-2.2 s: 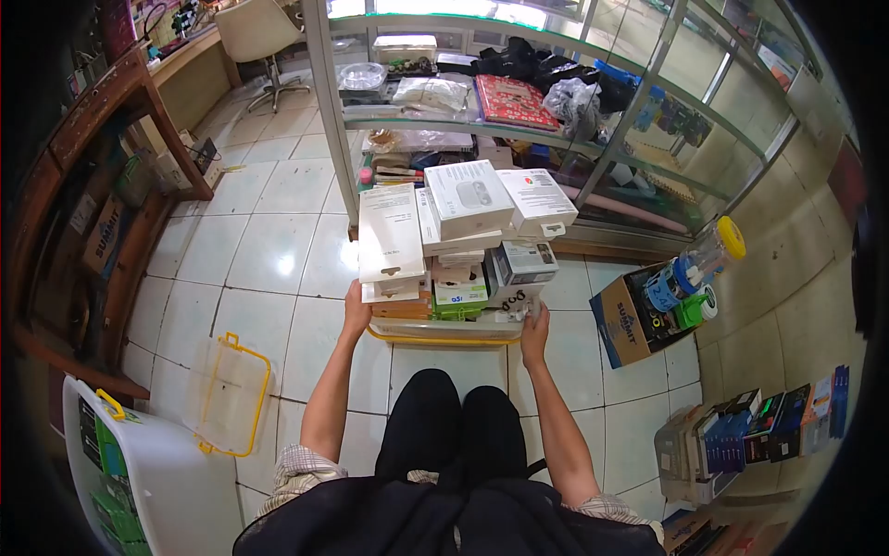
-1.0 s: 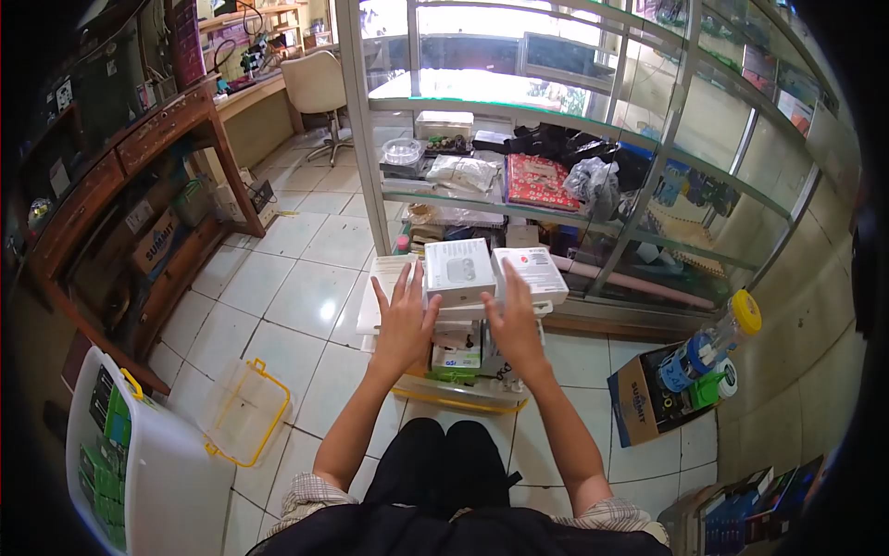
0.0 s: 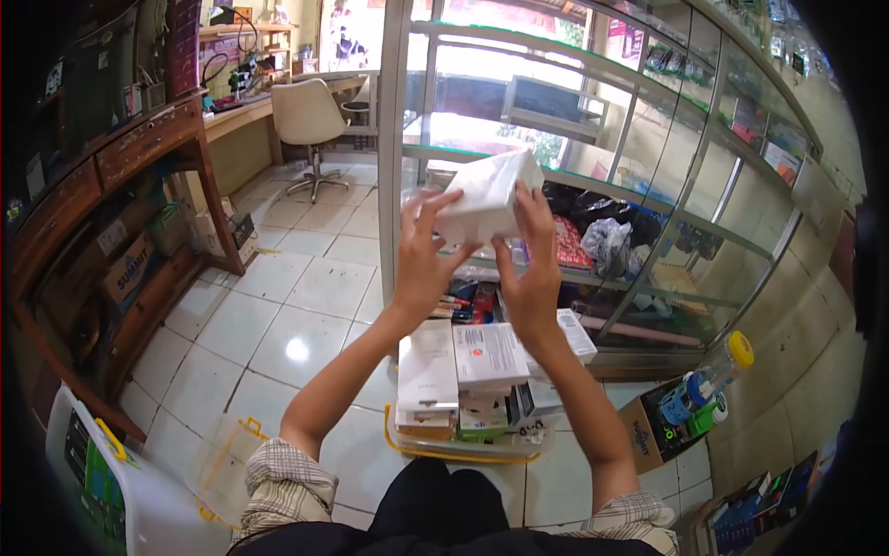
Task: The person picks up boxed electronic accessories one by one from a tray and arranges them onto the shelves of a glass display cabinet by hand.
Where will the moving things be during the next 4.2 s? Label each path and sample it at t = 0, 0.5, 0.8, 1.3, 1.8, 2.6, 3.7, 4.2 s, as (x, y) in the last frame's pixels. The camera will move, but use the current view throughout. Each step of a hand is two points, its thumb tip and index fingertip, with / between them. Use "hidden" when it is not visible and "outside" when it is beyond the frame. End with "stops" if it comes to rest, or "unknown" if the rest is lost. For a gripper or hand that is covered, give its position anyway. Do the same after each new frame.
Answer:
white earbuds box: (489, 197) (493, 110) (474, 104) (456, 100) stops
tall white and green box: (428, 364) (428, 364) (428, 364) (428, 364) (428, 364) (428, 364) (415, 329) (477, 256)
left hand: (473, 246)/(457, 197) (479, 112)/(455, 102) (462, 111)/(448, 106) (445, 112)/(432, 103) (460, 117)/(438, 103) (475, 140)/(465, 118) (387, 318)/(393, 294) (435, 263)/(461, 252)
right hand: (503, 244)/(521, 200) (503, 123)/(519, 92) (488, 113)/(493, 83) (470, 112)/(478, 95) (469, 114)/(466, 98) (490, 148)/(487, 125) (438, 360)/(412, 338) (491, 174)/(478, 174)

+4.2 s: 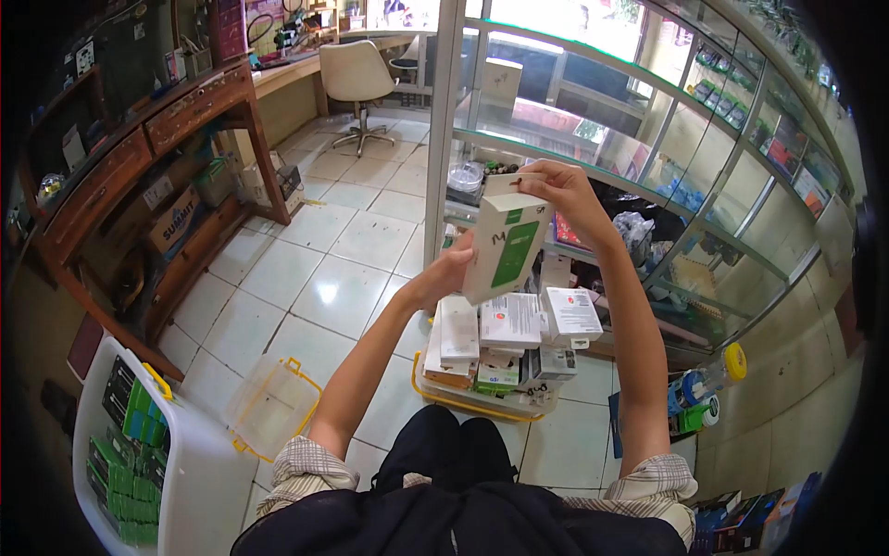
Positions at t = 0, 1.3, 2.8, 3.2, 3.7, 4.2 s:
tall white and green box: (506, 247) (542, 76) stops
white box with red logo: (510, 320) (510, 320) (510, 320) (510, 320) (510, 320) (517, 300)
left hand: (472, 251)/(494, 238) (545, 91)/(538, 84) (550, 100)/(540, 85) (556, 198)/(555, 168) (491, 350)/(515, 285) (497, 327)/(510, 260)
right hand: (523, 184)/(514, 180) (548, 98)/(561, 88) (553, 96)/(553, 88) (561, 198)/(562, 182) (523, 355)/(516, 302) (528, 334)/(521, 285)

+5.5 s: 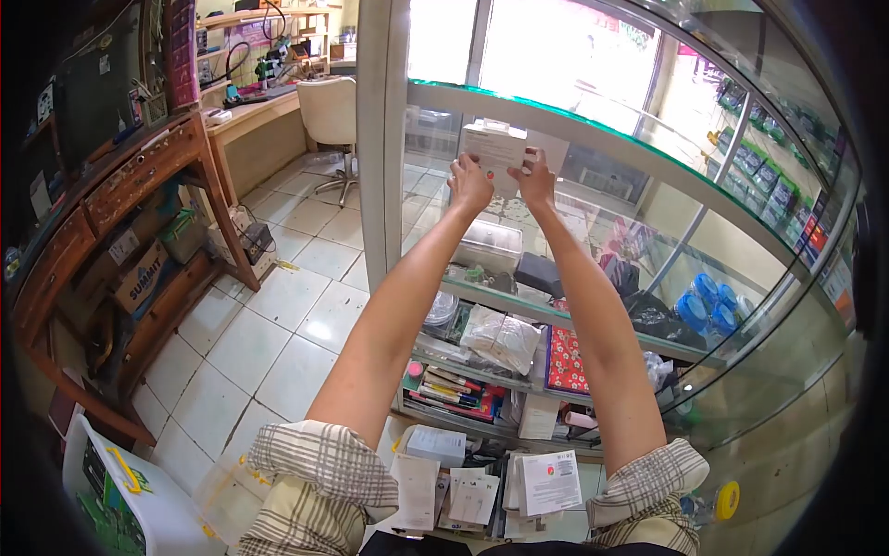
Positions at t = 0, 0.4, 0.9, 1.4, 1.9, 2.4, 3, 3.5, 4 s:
white box with red logo: (550, 482) (550, 482) (550, 482) (550, 482) (549, 484) (555, 491) (574, 394) (519, 198) (498, 175)
left hand: (487, 182)/(474, 159) (489, 180)/(472, 155) (495, 185)/(472, 156) (532, 297)/(525, 254) (528, 491)/(522, 462) (534, 511)/(527, 483) (541, 391)/(548, 305) (501, 203)/(477, 176) (475, 178)/(456, 158)
right hand: (509, 169)/(528, 152) (505, 165)/(519, 157) (503, 173)/(525, 159) (572, 283)/(584, 265) (580, 484)/(589, 473) (572, 504)/(591, 489) (603, 384)/(623, 323) (530, 218)/(562, 194) (510, 185)/(535, 166)

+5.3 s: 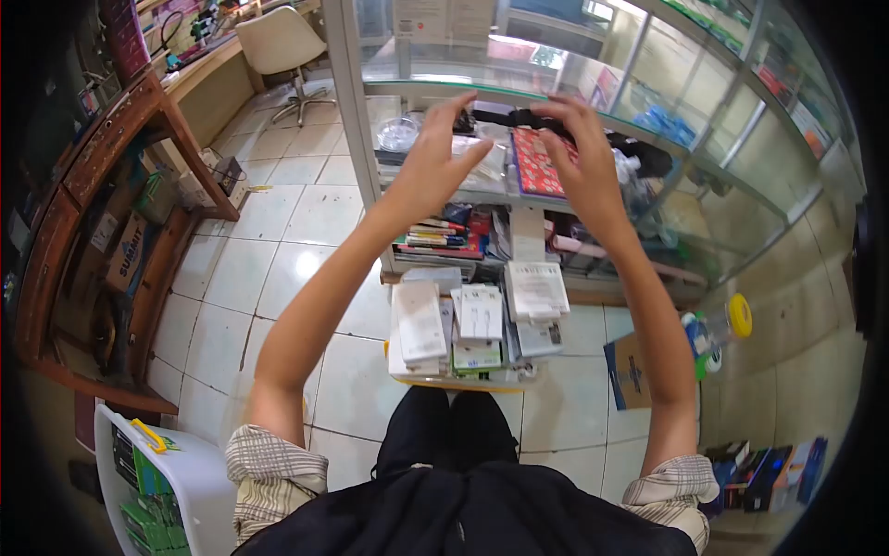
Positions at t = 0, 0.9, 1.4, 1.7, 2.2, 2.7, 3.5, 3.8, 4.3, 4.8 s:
white Samsung box: (536, 289) (539, 289) (571, 201) (548, 127) (452, 54) (422, 10) (416, 17) stops
grey-blue earbuds box: (538, 334) (538, 334) (538, 334) (538, 334) (538, 334) (538, 334) (538, 334) (538, 334) (538, 334) (534, 307)
left hand: (490, 144)/(470, 91) (527, 298)/(506, 257) (542, 238)/(527, 181) (487, 128)/(459, 101) (453, 80)/(414, 69) (431, 33)/(385, 32) (433, 41)/(386, 28) (472, 68)/(438, 36) (552, 311)/(535, 274) (538, 339)/(523, 309)
right hand: (549, 136)/(545, 112) (552, 303)/(559, 294) (596, 228)/(603, 208) (620, 112)/(606, 92) (505, 69)/(518, 39) (443, 19)/outside (440, 43)/(456, 27) (507, 52)/(508, 35) (566, 291)/(572, 276) (545, 324)/(554, 309)

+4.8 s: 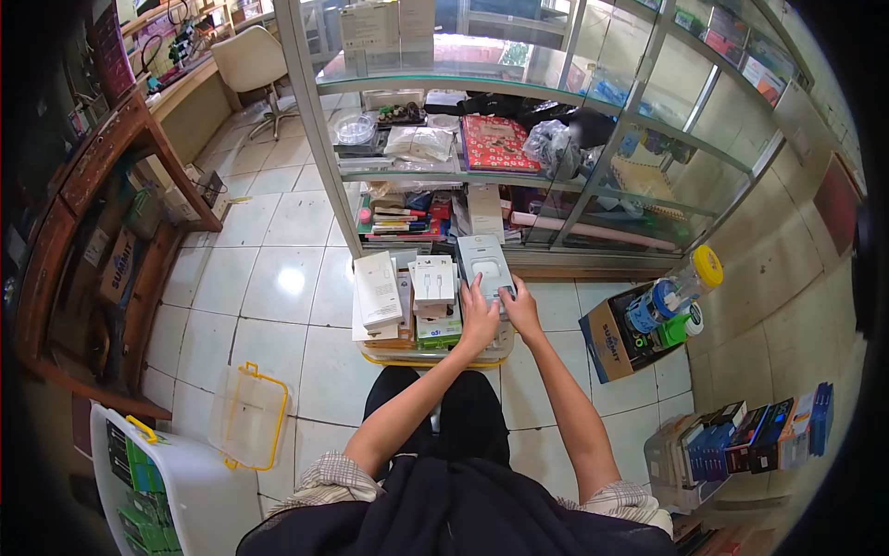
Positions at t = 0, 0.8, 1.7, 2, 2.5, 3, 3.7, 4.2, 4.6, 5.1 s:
grey-blue earbuds box: (485, 270) (509, 189) (465, 20) (463, 15) (462, 8) (456, 8) (453, 6) (448, 27) stops
left hand: (494, 301)/(476, 274) (473, 229)/(456, 193) (468, 38)/(455, 35) (465, 28)/(455, 24) (453, 24)/(451, 10) (449, 31)/(442, 12) (457, 42)/(437, 21) (458, 120)/(452, 101) (496, 300)/(496, 275) (490, 320)/(491, 292)
right hand: (500, 288)/(509, 274) (545, 224)/(550, 196) (485, 48)/(495, 42) (474, 39)/(484, 31) (461, 28)/(476, 18) (462, 28)/(473, 14) (454, 24)/(483, 17) (492, 112)/(497, 101) (504, 289)/(514, 279) (500, 307)/(510, 291)

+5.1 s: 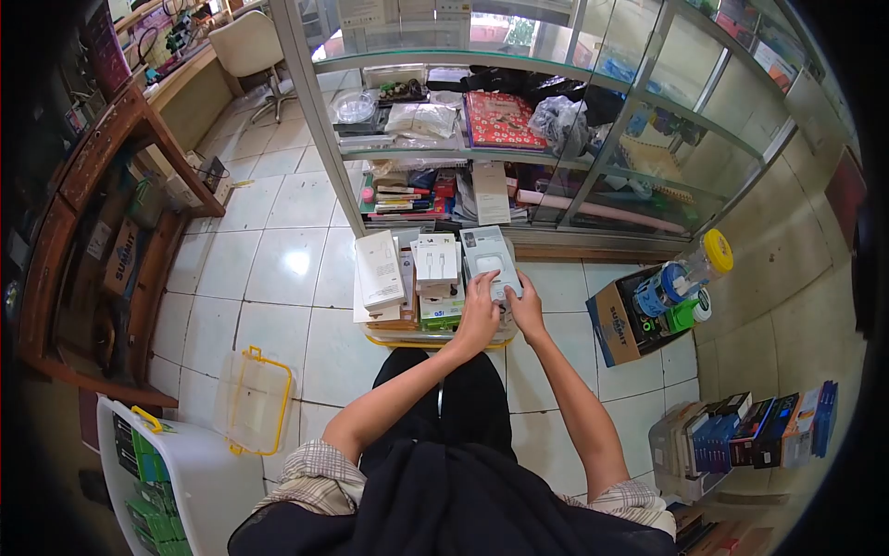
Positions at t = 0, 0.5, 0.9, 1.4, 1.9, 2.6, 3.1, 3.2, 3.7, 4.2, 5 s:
grey-blue earbuds box: (489, 261) (545, 181) outside outside outside outside outside stops
small white cable box: (436, 260) (436, 260) (436, 260) (436, 260) (436, 260) (436, 260) (436, 260) (436, 260) (436, 260) (440, 252) (517, 15)
left hand: (494, 301)/(495, 272) (523, 247)/(521, 185) (457, 24)/outside outside (435, 6)/outside (443, 9)/outside (464, 28)/(437, 6) (468, 51)/(444, 24) (433, 280)/(431, 210) (428, 280)/(434, 214) (515, 45)/(507, 4)
right hand: (505, 287)/(516, 271) (591, 192)/(582, 183) outside (475, 0)/outside outside outside (481, 4)/outside (482, 28)/(489, 15) (463, 251)/(478, 230) (457, 263)/(466, 250) (518, 9)/(533, 19)

